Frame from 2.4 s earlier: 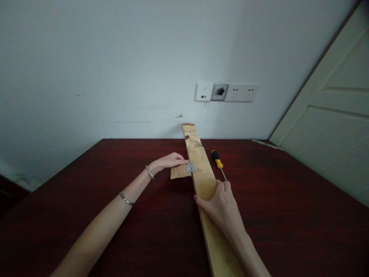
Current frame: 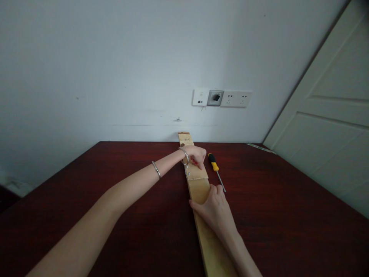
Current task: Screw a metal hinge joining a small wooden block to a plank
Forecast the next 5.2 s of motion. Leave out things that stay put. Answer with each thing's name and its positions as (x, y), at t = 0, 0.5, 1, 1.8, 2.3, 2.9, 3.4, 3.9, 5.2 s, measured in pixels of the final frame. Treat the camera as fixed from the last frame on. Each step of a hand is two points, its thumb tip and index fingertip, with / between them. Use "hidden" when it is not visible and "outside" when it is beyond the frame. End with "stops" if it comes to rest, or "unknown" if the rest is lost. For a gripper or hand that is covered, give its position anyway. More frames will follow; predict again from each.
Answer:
long wooden plank: (200, 189) (200, 190) (201, 190) (200, 188) (200, 186) (200, 185) (201, 184) (243, 182) (289, 190)
small wooden block with metal hinge: (198, 172) (197, 173) (198, 173) (196, 170) (184, 166) (178, 172) (179, 172) (211, 168) (255, 176)
left hand: (213, 160)/(209, 160) (201, 169)/(199, 165) (201, 175)/(202, 167) (205, 175)/(206, 158) (182, 173)/(189, 149) (170, 183)/(178, 164) (172, 185)/(177, 168) (207, 181)/(208, 164) (252, 186)/(243, 173)
right hand: (194, 199)/(205, 192) (194, 199)/(205, 192) (194, 199)/(206, 191) (194, 198)/(206, 190) (194, 197)/(206, 190) (195, 197)/(208, 190) (195, 195)/(208, 188) (232, 192)/(246, 184) (279, 197)/(289, 194)

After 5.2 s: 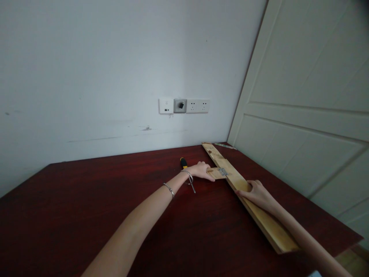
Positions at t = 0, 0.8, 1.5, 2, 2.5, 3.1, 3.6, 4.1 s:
long wooden plank: (238, 182) (236, 183) (236, 184) (222, 181) stops
left hand: (216, 184)/(210, 173) (214, 185)/(209, 174) (213, 187)/(209, 173) (183, 157)/(185, 151) (148, 165)/(151, 164) (148, 167)/(152, 167) stops
right hand: (237, 189)/(245, 184) (235, 191)/(245, 184) (235, 192)/(245, 185) (232, 183)/(247, 169) (183, 168)/(190, 168) (187, 163)/(192, 164) unknown

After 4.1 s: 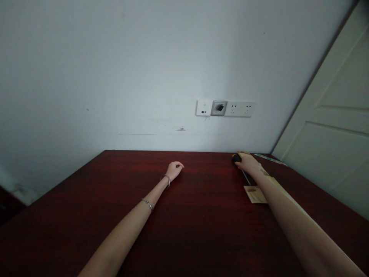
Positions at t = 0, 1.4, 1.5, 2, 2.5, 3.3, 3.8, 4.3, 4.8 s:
long wooden plank: (285, 193) (285, 193) (285, 193) (285, 193) (285, 193) (312, 216) (307, 214) (300, 213) (251, 204)
small wooden block with metal hinge: (256, 195) (256, 195) (256, 195) (256, 195) (256, 195) (264, 193) (264, 193) (257, 190) (220, 186)
left hand: (180, 167)/(184, 168) (179, 167)/(184, 168) (179, 167)/(184, 168) (179, 167)/(184, 167) (181, 166)/(185, 166) (263, 206)/(257, 187) (264, 205)/(261, 185) (257, 203)/(255, 181) (219, 199)/(219, 179)

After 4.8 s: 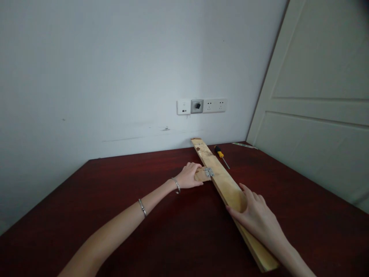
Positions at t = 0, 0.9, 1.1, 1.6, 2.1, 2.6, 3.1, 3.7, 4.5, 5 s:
long wooden plank: (225, 183) (195, 196) (195, 196) (196, 196) (196, 196) (195, 193) stops
small wooden block with metal hinge: (202, 175) (175, 187) stops
yellow and black screwdriver: (221, 155) (221, 155) (221, 155) (221, 155) (221, 155) (221, 155) (220, 155) (220, 153) (199, 147) (186, 159)
left hand: (203, 186)/(202, 169) (175, 200)/(177, 181) (175, 200)/(178, 181) (175, 201)/(179, 180) (179, 202)/(182, 176) (169, 166)/(169, 165) (162, 167)/(165, 166) (163, 169)/(167, 168) stops
right hand: (230, 204)/(240, 185) (200, 219)/(210, 198) (200, 219)/(209, 198) (200, 219)/(209, 198) (199, 219)/(208, 196) (206, 198)/(213, 184) (218, 152)/(222, 153) (218, 154)/(221, 155) (193, 142)/(194, 140) (180, 158)/(181, 156)

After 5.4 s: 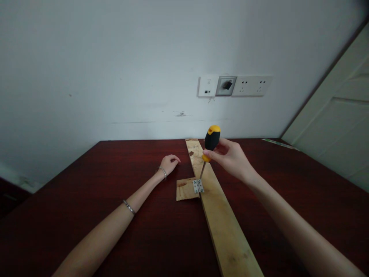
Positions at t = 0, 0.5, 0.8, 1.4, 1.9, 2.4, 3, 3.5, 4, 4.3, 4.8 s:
right hand: (202, 151)/(204, 147) (201, 152)/(202, 148) (201, 152)/(202, 148) (201, 152)/(203, 148) (199, 153)/(205, 149) (199, 155)/(205, 149) (197, 155)/(215, 149) (202, 154)/(209, 137) (203, 151)/(203, 137) (200, 146)/(204, 136) (198, 146)/(202, 138)

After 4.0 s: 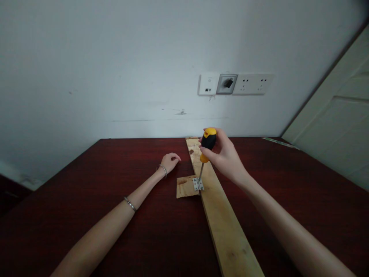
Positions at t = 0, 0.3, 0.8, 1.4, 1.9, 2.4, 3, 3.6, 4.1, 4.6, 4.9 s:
right hand: (203, 149)/(204, 135) (200, 144)/(205, 134) (198, 144)/(202, 137) (206, 141)/(204, 126) (198, 146)/(208, 133) (203, 143)/(205, 132) (198, 147)/(201, 131) (204, 145)/(205, 125) (198, 149)/(203, 126) (200, 150)/(207, 126) (202, 147)/(211, 126)

